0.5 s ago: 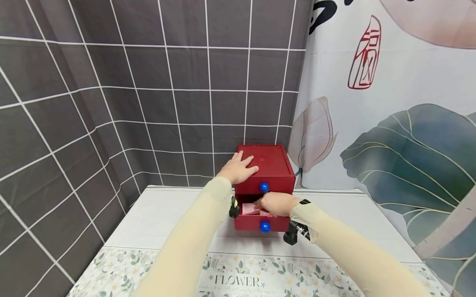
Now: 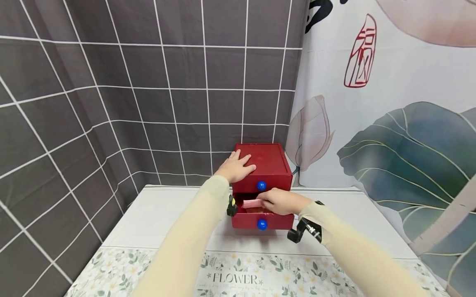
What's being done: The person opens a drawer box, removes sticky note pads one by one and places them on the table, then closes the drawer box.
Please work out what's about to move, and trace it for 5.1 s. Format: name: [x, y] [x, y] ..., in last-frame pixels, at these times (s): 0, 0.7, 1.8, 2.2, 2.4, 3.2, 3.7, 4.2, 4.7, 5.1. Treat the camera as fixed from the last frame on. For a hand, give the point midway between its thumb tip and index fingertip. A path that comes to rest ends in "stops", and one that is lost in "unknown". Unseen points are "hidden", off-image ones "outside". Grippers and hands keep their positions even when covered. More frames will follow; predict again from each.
pink sticky note pad: [253, 203] [272, 194] [312, 191] [308, 198] [307, 201] [300, 209] [299, 214] [298, 212] [297, 211] [301, 214]
right hand: [262, 207] [283, 197] [326, 195] [320, 201] [318, 204] [311, 214] [307, 216] [306, 218] [305, 217] [308, 207]

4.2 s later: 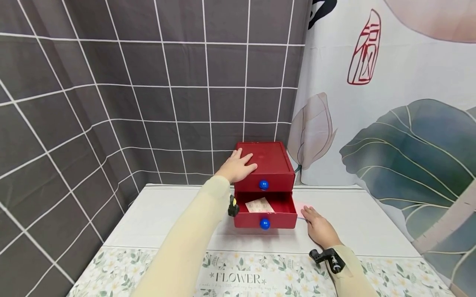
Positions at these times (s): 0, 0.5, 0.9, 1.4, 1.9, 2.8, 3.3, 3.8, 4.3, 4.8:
right hand: [308, 216] [308, 215] [310, 205] [296, 188] [275, 202] [269, 210] [270, 210] [271, 212] [272, 209] [276, 203]

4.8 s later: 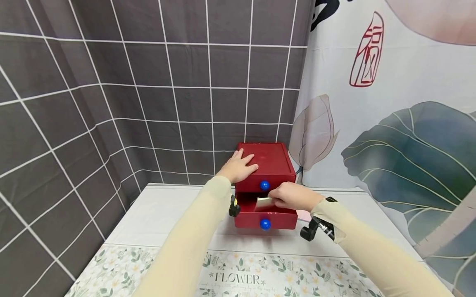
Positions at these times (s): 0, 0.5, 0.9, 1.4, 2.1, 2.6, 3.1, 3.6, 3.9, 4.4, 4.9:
cream patterned sticky note pad: [266, 201] [270, 197] [278, 189] [292, 185] [309, 189] [306, 195] [303, 199] [303, 203] [303, 206] stops
right hand: [276, 204] [282, 196] [291, 186] [306, 182] [320, 187] [317, 195] [314, 202] [314, 205] [312, 209] [310, 221] [308, 221]

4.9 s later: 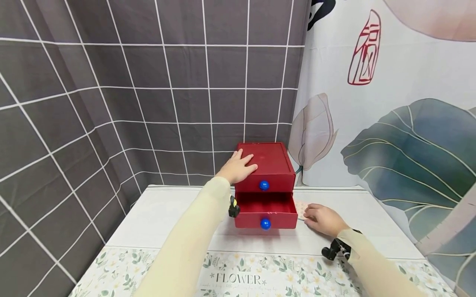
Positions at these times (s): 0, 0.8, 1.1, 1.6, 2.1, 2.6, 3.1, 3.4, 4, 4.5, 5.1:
red drawer with blue knob: [266, 215] [266, 215] [266, 215] [266, 214] [265, 211] [265, 209] [264, 206] [264, 205] [265, 203] stops
right hand: [309, 221] [305, 202] [297, 204] [291, 204] [288, 202] [287, 200] [287, 198] [286, 196] stops

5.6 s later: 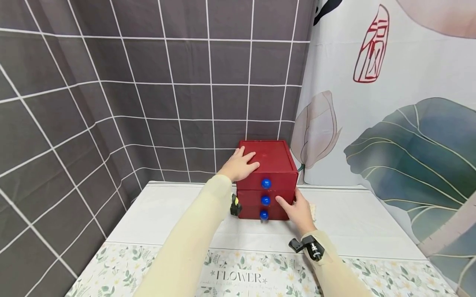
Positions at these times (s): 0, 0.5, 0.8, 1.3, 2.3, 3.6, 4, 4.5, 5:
right hand: [286, 192] [288, 205] [283, 211] [266, 217] [265, 216] [266, 226] [267, 230] [268, 232] [269, 235]

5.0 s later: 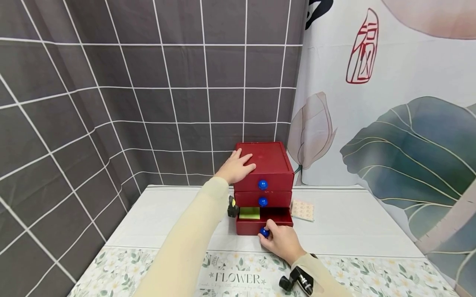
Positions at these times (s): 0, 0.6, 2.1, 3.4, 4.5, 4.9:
red drawer with blue knob: [264, 222] [265, 224] [259, 231] stops
green sticky note pad: [250, 213] [250, 213] [250, 213] [242, 218] [245, 223] [245, 224]
right hand: [267, 236] [267, 239] [249, 222] [257, 224] stops

